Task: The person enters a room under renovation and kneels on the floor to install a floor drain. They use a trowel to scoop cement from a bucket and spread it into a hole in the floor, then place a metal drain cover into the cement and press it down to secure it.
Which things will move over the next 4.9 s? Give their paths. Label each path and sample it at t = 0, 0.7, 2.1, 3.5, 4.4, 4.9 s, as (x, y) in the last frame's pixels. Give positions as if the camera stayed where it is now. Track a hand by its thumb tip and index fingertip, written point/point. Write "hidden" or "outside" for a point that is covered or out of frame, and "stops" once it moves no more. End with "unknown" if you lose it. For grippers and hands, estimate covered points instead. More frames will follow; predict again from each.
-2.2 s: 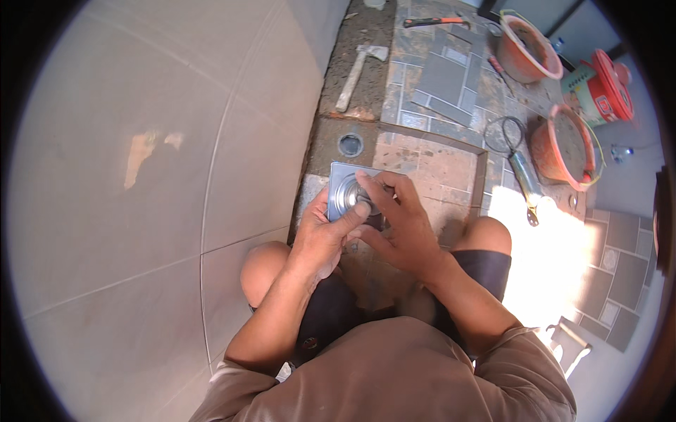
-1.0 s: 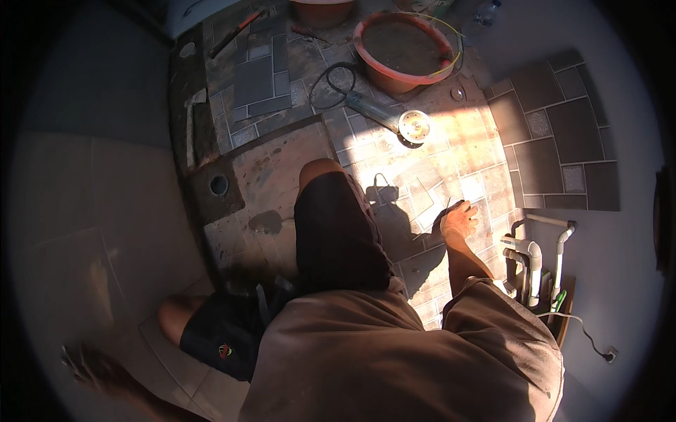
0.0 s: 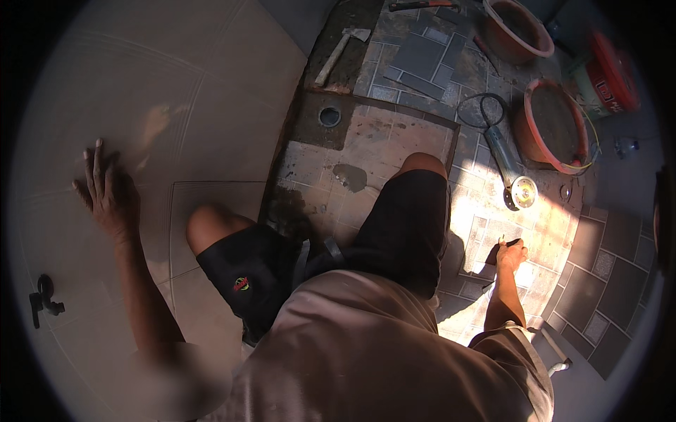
wooden-handled cement trowel: (355, 179) (355, 175) (553, 116) (555, 145) (555, 118) (550, 123)
left hand: (115, 169)/(117, 152) (117, 207)/(107, 188) (171, 155)/(166, 145) (206, 149)/(197, 144) (203, 158)/(191, 154) (207, 158)/(196, 152)
right hand: (502, 245)/(520, 240) (373, 164)/(380, 156) (556, 118)/(562, 119) (565, 150)/(565, 156) (558, 138)/(562, 142) (559, 144)/(562, 142)

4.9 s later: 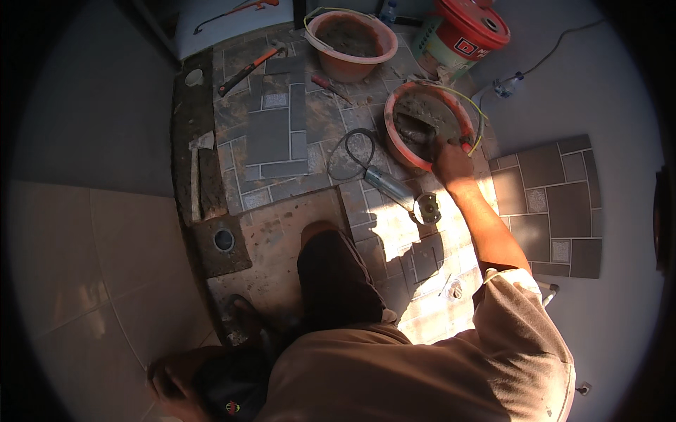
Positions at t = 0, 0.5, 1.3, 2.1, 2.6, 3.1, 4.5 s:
wooden-handled cement trowel: (421, 133) (426, 142) (428, 134) (252, 246) (222, 260) stops
left hand: (171, 371)/(157, 366) (168, 377)/(157, 372) (166, 373)/(159, 367) (180, 387)/(172, 382) (179, 387)/(170, 382) (177, 387)/(169, 381) (173, 384)/(166, 381)
right hand: (440, 148)/(442, 142) (424, 148)/(432, 155) (439, 145)/(433, 150) (276, 248)/(278, 252) (240, 271)/(236, 259) (248, 272)/(242, 261) (234, 261)/(238, 254)

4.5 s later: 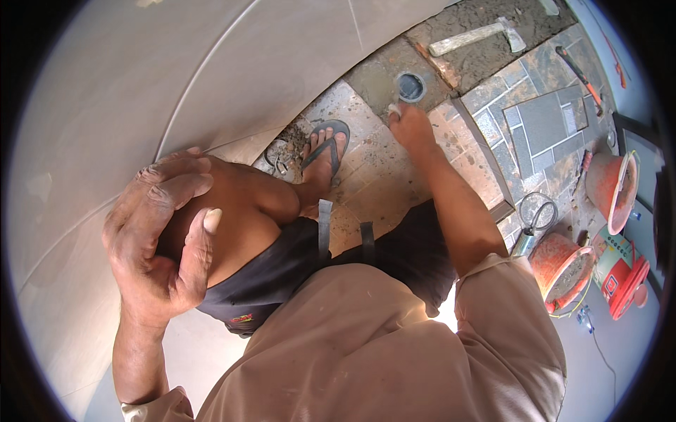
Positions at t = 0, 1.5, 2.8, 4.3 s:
wooden-handled cement trowel: (384, 95) (417, 120) (389, 95) (406, 73)
right hand: (395, 113)/(400, 110) (432, 148)/(432, 141) (398, 103)/(402, 103) (402, 85)/(405, 89)

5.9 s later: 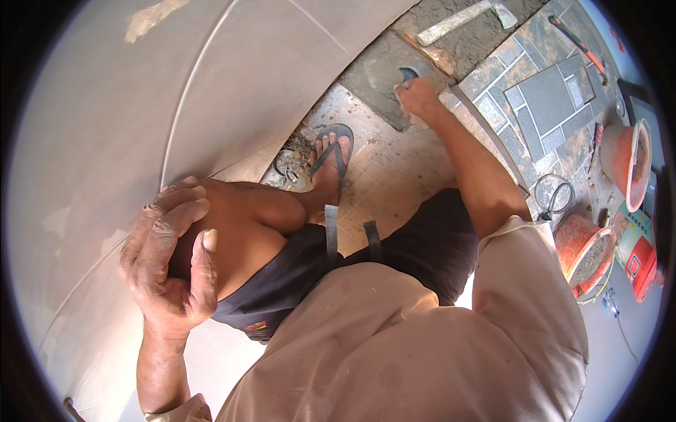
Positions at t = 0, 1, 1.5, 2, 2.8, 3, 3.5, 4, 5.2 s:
wooden-handled cement trowel: (389, 80) (395, 109) (411, 138) (519, 212) (582, 270) (553, 276) (576, 285) (521, 277) (576, 265)
left hand: (207, 228)/(202, 207) (205, 232)/(200, 211) (205, 234)/(199, 212) (199, 226)/(188, 192) (230, 237)/(196, 195) (235, 232)/(205, 186) (222, 222)/(197, 177) (221, 217)/(198, 169) (209, 200)/(187, 167)
right hand: (396, 90)/(401, 95) (403, 120)/(410, 126) (415, 153)/(419, 159) (506, 247)/(510, 243) (560, 280)/(568, 283) (537, 285)/(550, 280) (565, 290)/(557, 281) (515, 281)/(506, 275) (588, 271)/(590, 270)

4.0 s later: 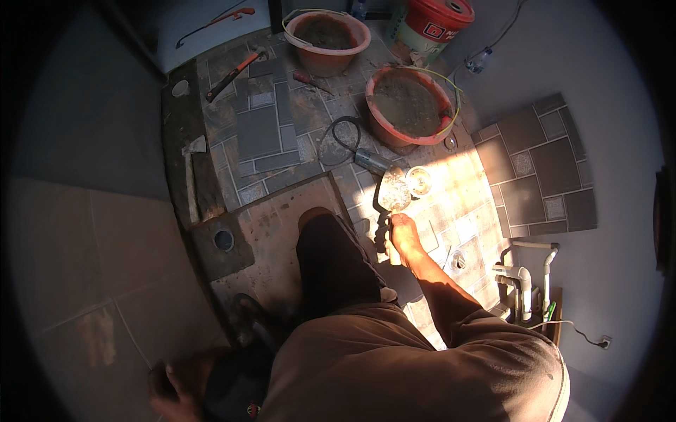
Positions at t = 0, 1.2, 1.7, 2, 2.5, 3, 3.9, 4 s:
wooden-handled cement trowel: (394, 197) (419, 118) (426, 114) (425, 118) (420, 121) (422, 106) (253, 217) (247, 222)
left hand: (171, 369)/(162, 365) (168, 369)/(161, 369) (170, 370)/(162, 372) (170, 372)/(163, 374) (165, 368)/(161, 371) (178, 374)/(167, 372) (181, 392)/(171, 385) (182, 393)/(171, 386)
right hand: (396, 205)/(388, 214) (425, 102)/(427, 98) (425, 98)/(428, 96) (410, 93)/(416, 90) (413, 105)/(414, 105) (428, 122)/(427, 123) (274, 214)/(281, 223) (268, 219)/(274, 227)

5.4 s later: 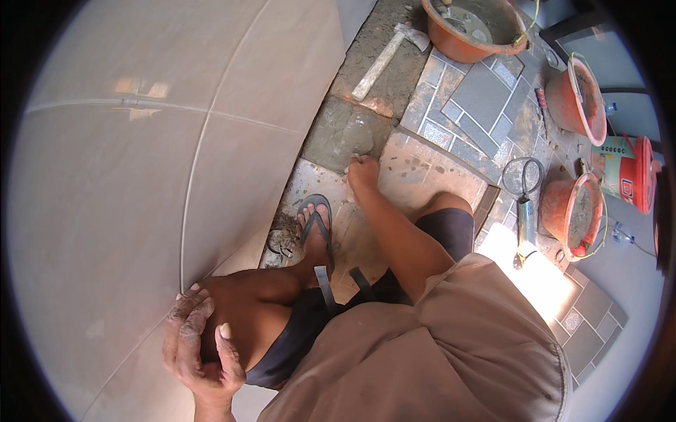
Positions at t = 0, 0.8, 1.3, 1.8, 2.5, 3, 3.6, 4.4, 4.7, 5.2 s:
wooden-handled cement trowel: (357, 142) (357, 131) (327, 139) (387, 148) (383, 158) (384, 153) (377, 186) (372, 173) (367, 185) (379, 157)
right hand: (347, 157)/(347, 163) (352, 154)/(358, 148) (319, 154)/(320, 158) (379, 175)/(385, 172) (384, 173)/(384, 177) (386, 166)/(392, 171) (386, 192)/(389, 197) (381, 186)/(370, 190) (372, 200)/(366, 205) (380, 179)/(387, 179)

